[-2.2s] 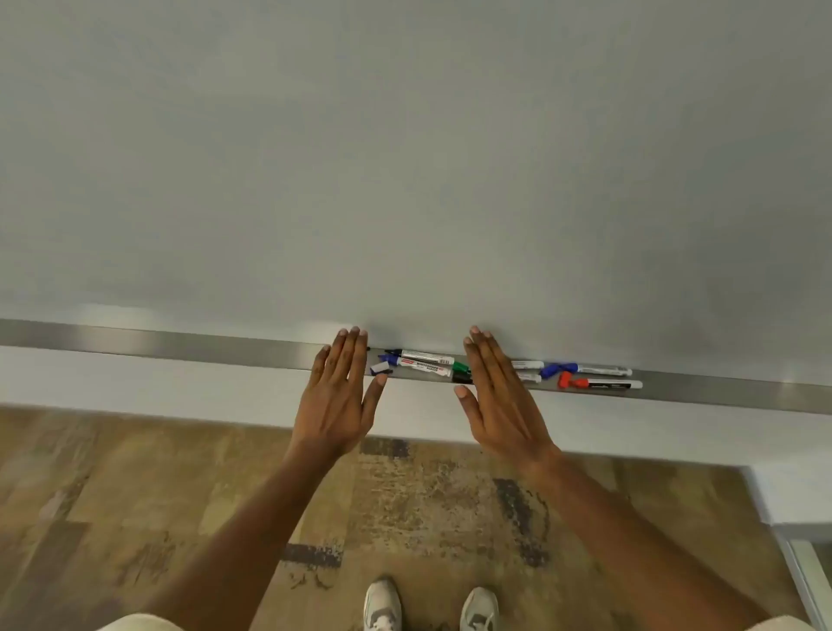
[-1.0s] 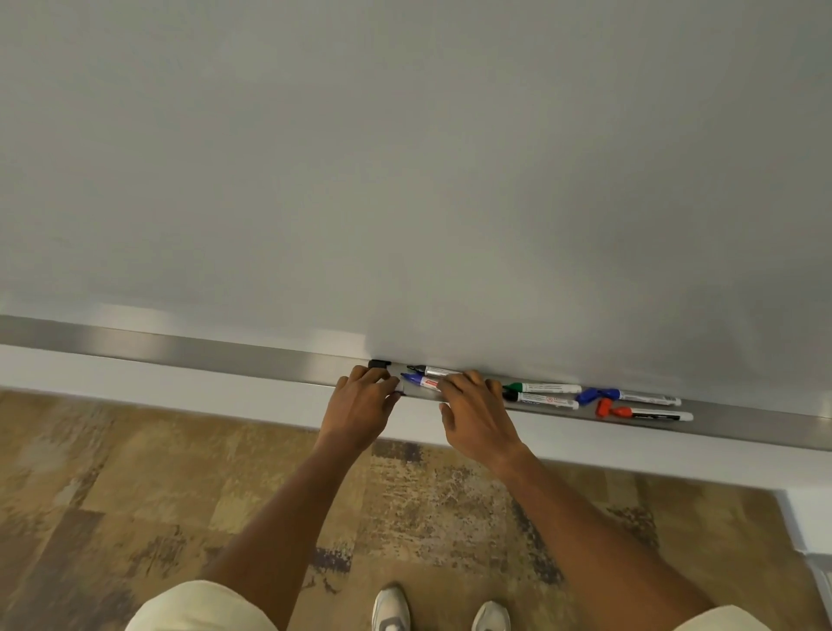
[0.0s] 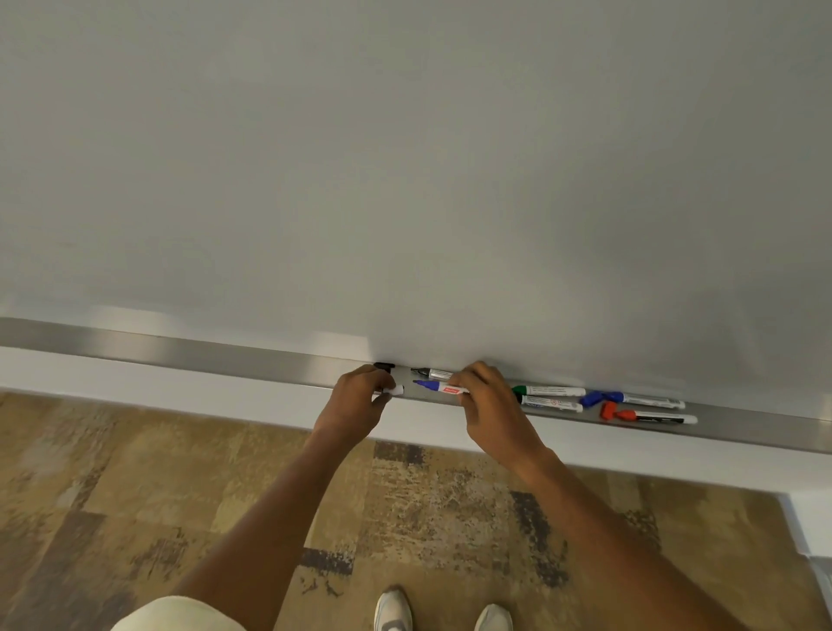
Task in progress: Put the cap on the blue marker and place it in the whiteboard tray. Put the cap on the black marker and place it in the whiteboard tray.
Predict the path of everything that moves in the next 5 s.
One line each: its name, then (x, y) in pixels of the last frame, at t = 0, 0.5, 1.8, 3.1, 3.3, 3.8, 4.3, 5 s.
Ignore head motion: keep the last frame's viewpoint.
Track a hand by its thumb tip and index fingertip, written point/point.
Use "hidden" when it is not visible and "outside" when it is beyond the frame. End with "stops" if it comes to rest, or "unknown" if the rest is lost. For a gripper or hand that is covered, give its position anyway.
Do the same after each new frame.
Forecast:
blue marker with red-printed label: (450, 389) (496, 366) (505, 404) (435, 397) stops
white and blue marker cap: (395, 389) (433, 363) (464, 392) (405, 393) stops
black marker with white barrel: (443, 375) (443, 375) (443, 375) (443, 375) (443, 375) (446, 381) (447, 380) (497, 315)
black marker cap: (383, 367) (383, 367) (383, 367) (383, 367) (383, 367) (387, 367) (386, 369) (421, 323)
left hand: (385, 394)/(390, 388) (422, 371)/(424, 355) (444, 388)/(450, 375) (394, 379)/(398, 389) (395, 379)/(396, 392) (375, 372)/(383, 376) (379, 370)/(381, 370) (412, 336)/(416, 321)
right hand: (465, 395)/(452, 381) (516, 385)/(501, 356) (509, 424)/(498, 396) (463, 398)/(453, 391) (460, 404)/(454, 394) (478, 399)/(465, 389) (484, 398)/(468, 393) (540, 341)/(525, 310)

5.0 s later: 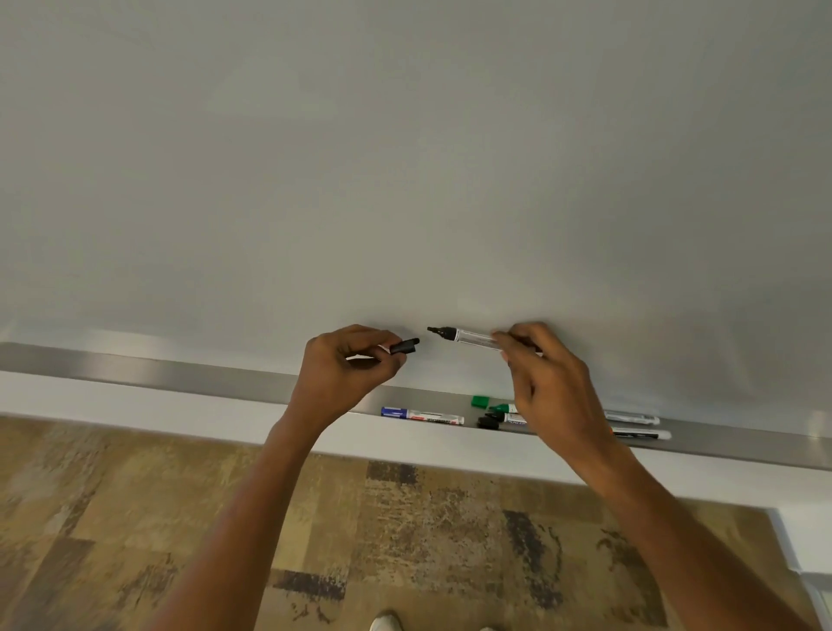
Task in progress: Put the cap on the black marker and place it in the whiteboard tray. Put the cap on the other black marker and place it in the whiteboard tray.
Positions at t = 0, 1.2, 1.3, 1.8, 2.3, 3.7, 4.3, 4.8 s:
black marker with white barrel: (476, 338) (483, 391) (477, 389) (462, 373) (427, 391) (458, 408) stops
black marker cap: (404, 346) (444, 382) (440, 381) (429, 368) (396, 386) (395, 403) stops
black marker with blue lettering: (516, 419) (516, 419) (516, 419) (516, 419) (516, 419) (516, 419) (516, 419) (543, 426)
left hand: (397, 358)/(400, 344) (423, 378)/(433, 366) (420, 375)/(432, 364) (413, 363)/(422, 354) (381, 368)/(383, 378) (388, 380)/(386, 384) (488, 420)/(486, 401) (489, 424)/(494, 416)
right hand: (514, 362)/(500, 334) (496, 397)/(488, 371) (490, 395)/(483, 371) (470, 379)/(464, 357) (452, 399)/(443, 389) (478, 405)/(466, 387) (551, 430)/(539, 418) (554, 432)/(543, 424)

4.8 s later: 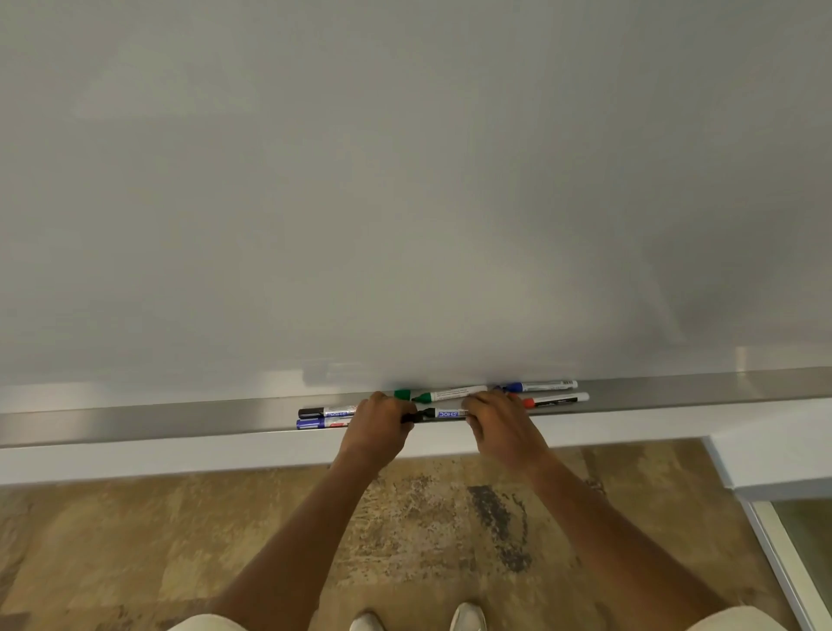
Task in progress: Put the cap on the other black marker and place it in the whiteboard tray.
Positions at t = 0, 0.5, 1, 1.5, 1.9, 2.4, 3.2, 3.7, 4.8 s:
black marker with blue lettering: (452, 414) (466, 403) (494, 374) (492, 400) (485, 408) (486, 406) (454, 379) (444, 413) (431, 416)
black marker cap: (412, 418) (410, 406) (409, 366) (413, 390) (417, 396) (440, 395) (412, 375) (414, 416) (401, 419)
left hand: (410, 418)/(416, 408) (409, 410)/(410, 397) (404, 378)/(402, 361) (404, 393)/(410, 375) (408, 398)/(414, 379) (420, 390)/(425, 383) (399, 369)/(399, 364) (415, 415)/(416, 404) (365, 407)/(369, 399)
right hand: (475, 415)/(465, 407) (484, 404)/(472, 394) (521, 386)/(502, 359) (522, 404)/(501, 376) (515, 411)/(492, 381) (491, 405)/(478, 385) (472, 379)/(459, 359) (462, 410)/(454, 401) (454, 418)/(439, 405)

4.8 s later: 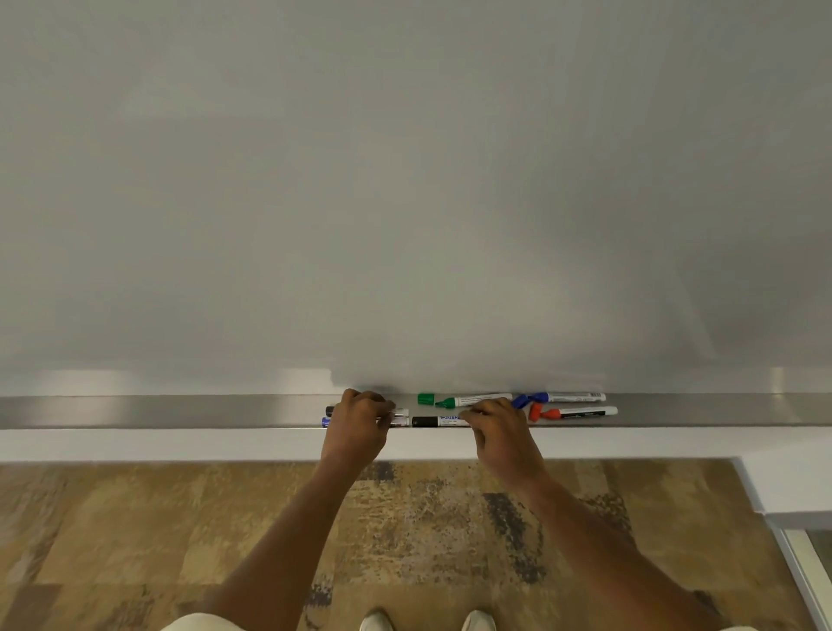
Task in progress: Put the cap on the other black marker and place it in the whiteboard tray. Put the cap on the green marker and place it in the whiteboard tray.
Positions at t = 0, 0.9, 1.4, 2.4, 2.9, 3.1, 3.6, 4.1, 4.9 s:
green marker with white barrel: (473, 401) (469, 401) (476, 405) (529, 326) (524, 385) (517, 402) (510, 402) (488, 370) (459, 404)
green marker cap: (426, 398) (426, 398) (431, 405) (439, 330) (444, 378) (455, 391) (460, 389) (442, 364) (430, 407)
left hand: (388, 409)/(392, 401) (401, 400)/(405, 395) (421, 398)/(425, 404) (428, 342)/(426, 325) (430, 390)/(432, 363) (437, 402)/(436, 369) (439, 391)/(446, 376) (428, 366)/(428, 352) (426, 401)/(430, 397)
right hand: (477, 425)/(462, 411) (489, 415)/(479, 408) (504, 413)/(492, 406) (567, 357)/(566, 319) (574, 413)/(558, 370) (565, 417)/(540, 376) (525, 410)/(509, 377) (518, 379)/(504, 351) (491, 411)/(480, 405)

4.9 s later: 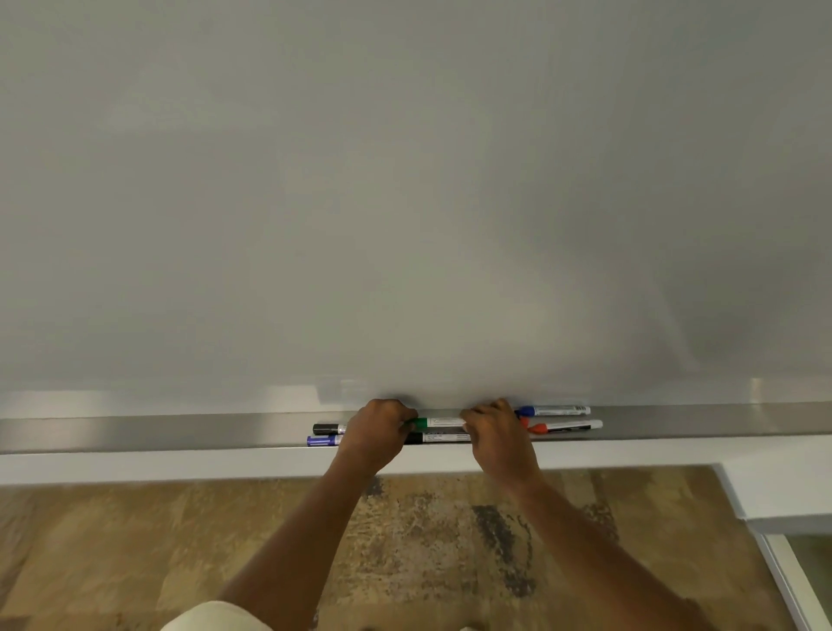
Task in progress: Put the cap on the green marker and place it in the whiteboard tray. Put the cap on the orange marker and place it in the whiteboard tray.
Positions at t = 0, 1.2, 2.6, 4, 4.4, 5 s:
orange marker with black label: (566, 425) (566, 425) (576, 437) (697, 378) (689, 425) (669, 458)
orange marker cap: (524, 424) (524, 424) hidden (564, 367) (560, 397) (592, 434)
left hand: (413, 418)/(418, 414) (379, 432)/(407, 413) (532, 440)/(529, 427) (560, 377)/(560, 354) (551, 405)/(548, 379) (571, 433)/(564, 411)
right hand: (478, 427)/(467, 422) (478, 435)/(454, 417) (588, 445)/(566, 426) (680, 388)/(665, 353) (669, 426)/(650, 383) (628, 444)/(615, 407)

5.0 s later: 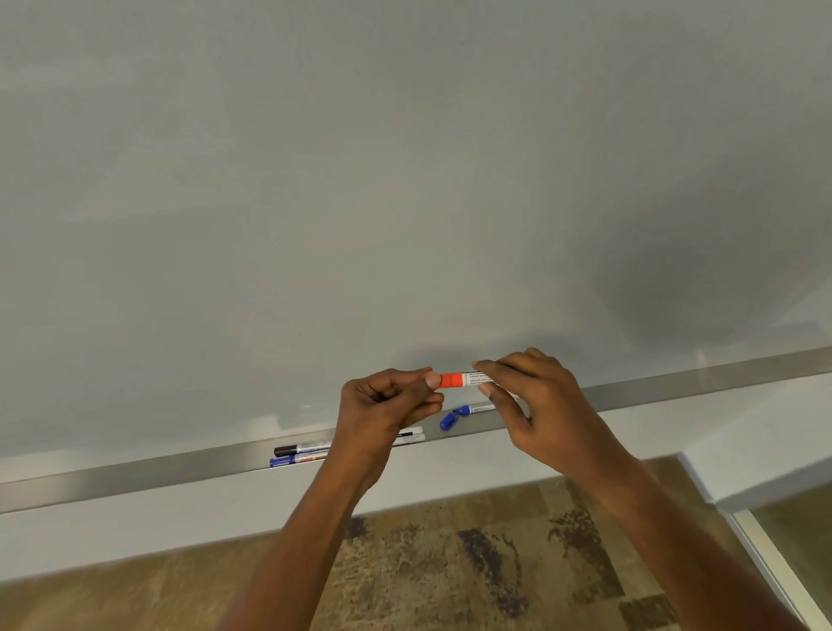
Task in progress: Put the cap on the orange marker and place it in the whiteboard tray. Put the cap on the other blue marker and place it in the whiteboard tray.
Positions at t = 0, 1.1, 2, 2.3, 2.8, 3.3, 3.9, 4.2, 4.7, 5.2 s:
orange marker with black label: (480, 379) (480, 414) (470, 427) (464, 431) (457, 432) (466, 428) stops
orange marker cap: (447, 380) (455, 416) (448, 429) (437, 432) stops
blue marker with white barrel: (482, 407) (482, 407) (482, 407) (482, 407) (482, 407) (483, 407) (488, 411) (490, 408) (493, 378) (461, 311)
blue marker cap: (449, 422) (449, 422) (449, 422) (449, 422) (449, 422) (451, 415) (450, 418) (450, 416) (436, 398) (386, 326)
left hand: (432, 381)/(436, 372) (448, 416)/(455, 409) (453, 428)/(448, 418) (440, 432)/(430, 411) (435, 433)/(424, 412) (445, 408)/(447, 413) (445, 409)/(446, 415) (448, 406)/(448, 412) (431, 402)/(433, 392) (376, 336)/(376, 320)
right hand: (486, 390)/(477, 366) (494, 417)/(486, 400) (484, 435)/(474, 417) (477, 441)/(466, 420) (469, 443)/(457, 420) (506, 419)/(495, 411) (514, 418)/(505, 415) (516, 415)/(507, 411) (518, 396)/(505, 371) (501, 329)/(477, 299)

